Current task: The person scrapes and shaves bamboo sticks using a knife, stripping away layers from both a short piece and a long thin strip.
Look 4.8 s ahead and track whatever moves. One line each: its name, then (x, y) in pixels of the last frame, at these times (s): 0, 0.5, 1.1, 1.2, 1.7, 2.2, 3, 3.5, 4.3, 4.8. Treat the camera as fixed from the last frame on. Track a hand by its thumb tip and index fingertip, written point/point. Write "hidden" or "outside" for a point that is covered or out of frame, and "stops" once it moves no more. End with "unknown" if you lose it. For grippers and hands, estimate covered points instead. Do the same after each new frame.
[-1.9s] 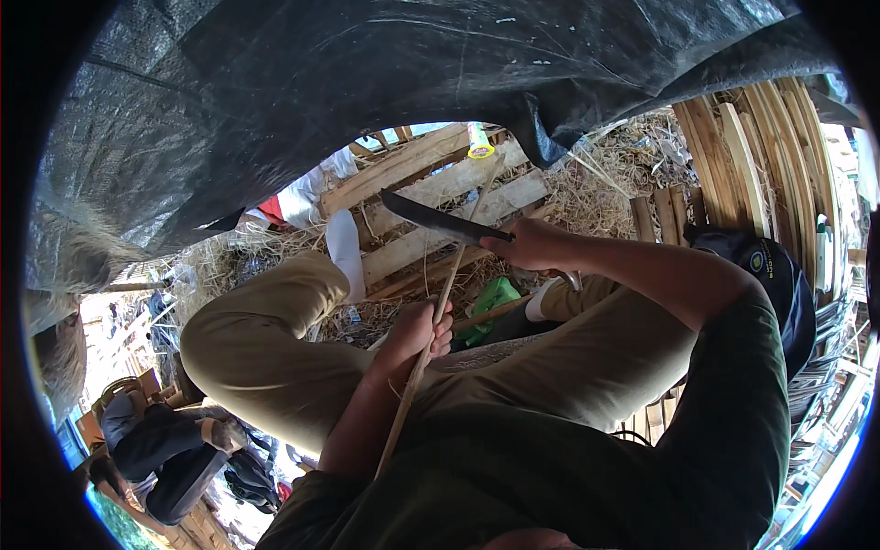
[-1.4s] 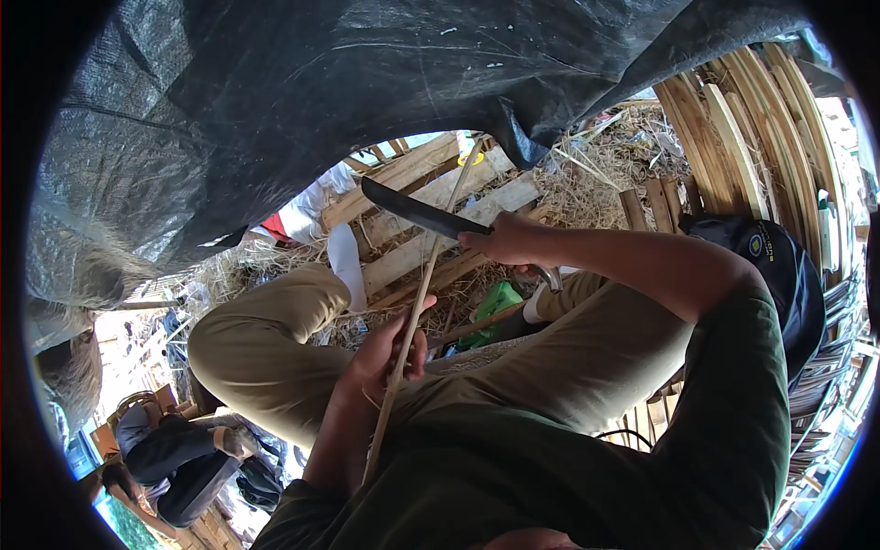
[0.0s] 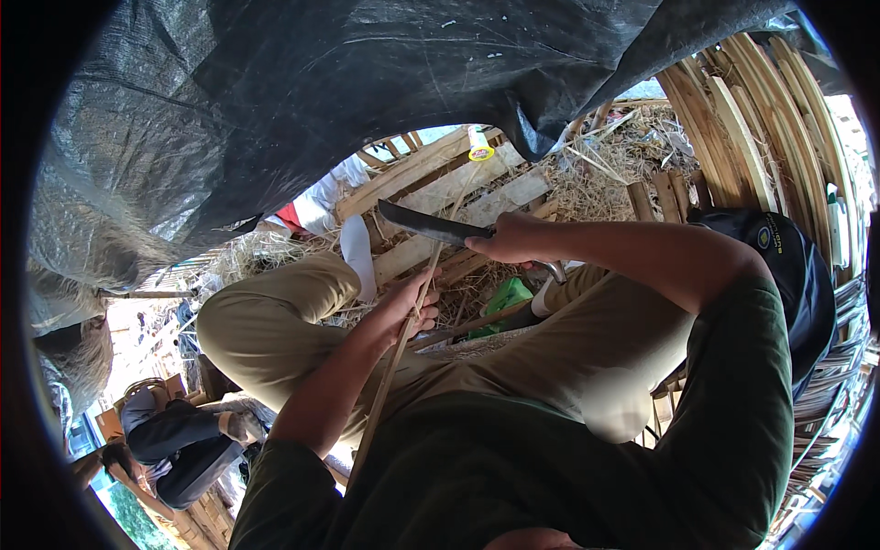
large dark-bladed knife: (448, 231) (455, 235) (459, 241) (459, 239) (464, 236) (461, 231) (456, 237) (463, 229) (422, 233) (430, 243)
long thin bamboo strip: (414, 311) (424, 311) (433, 312) (433, 312) (436, 315) (429, 319) (418, 309) (424, 308) (431, 296) (430, 294)
left hand: (429, 269)/(442, 275) (437, 265)/(449, 272) (442, 272)/(453, 287) (444, 272)/(453, 289) (438, 283)/(444, 299) (436, 287)/(442, 310) (427, 295)/(426, 309) (431, 280)/(433, 299) (430, 281)/(438, 294) (431, 294)/(438, 303)
right hand: (472, 244)/(514, 260) (477, 247)/(516, 263) (483, 252)/(520, 266) (483, 251)/(520, 265) (486, 249)/(522, 263) (484, 245)/(522, 259) (484, 241)/(516, 257) (502, 258)/(514, 254) (471, 245)/(512, 251) (472, 240)/(517, 248)

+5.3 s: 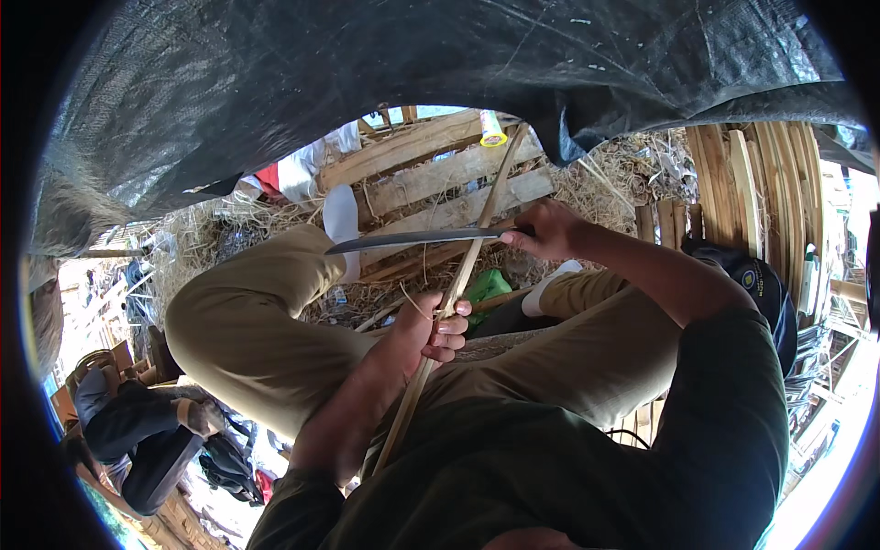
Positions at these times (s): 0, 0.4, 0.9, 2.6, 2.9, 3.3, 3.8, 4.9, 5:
large dark-bladed knife: (443, 235) (513, 144) (486, 158) (414, 259) (514, 151) (477, 195) (451, 222) (442, 303) (449, 300)
black jacket with yellow logo: (760, 289) (760, 289) (760, 289) (760, 289) (760, 289) (760, 289) (760, 289) (760, 289) (737, 367)
left hand: (449, 297)/(457, 309) (452, 300)/(455, 312) (446, 296)/(448, 308) (444, 284)/(450, 301) (446, 287)/(448, 304) (440, 283)/(446, 304) (451, 261)/(457, 298) (456, 289)/(446, 301) (460, 288)/(451, 300)
right hand: (501, 241)/(521, 242) (545, 172)/(565, 187) (516, 190)/(544, 205) (478, 266)/(497, 258) (530, 173)/(560, 189) (502, 214)/(528, 218) (497, 288)/(493, 278) (727, 305)/(726, 300) (711, 316)/(710, 317)

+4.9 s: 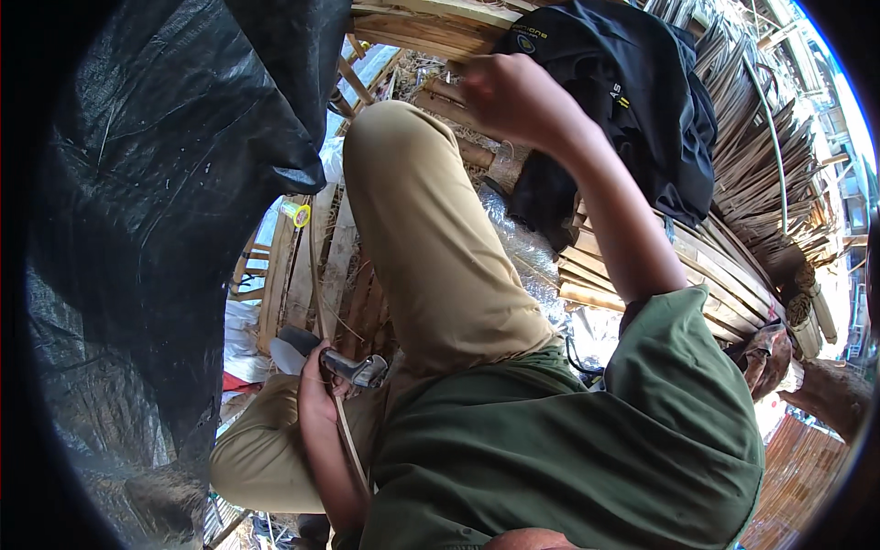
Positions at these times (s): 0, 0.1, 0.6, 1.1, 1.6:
right hand: (467, 102)/(467, 100) (514, 116)/(521, 116) (589, 137)/(589, 131) (673, 68)/(716, 72) (555, 156)/(553, 137)

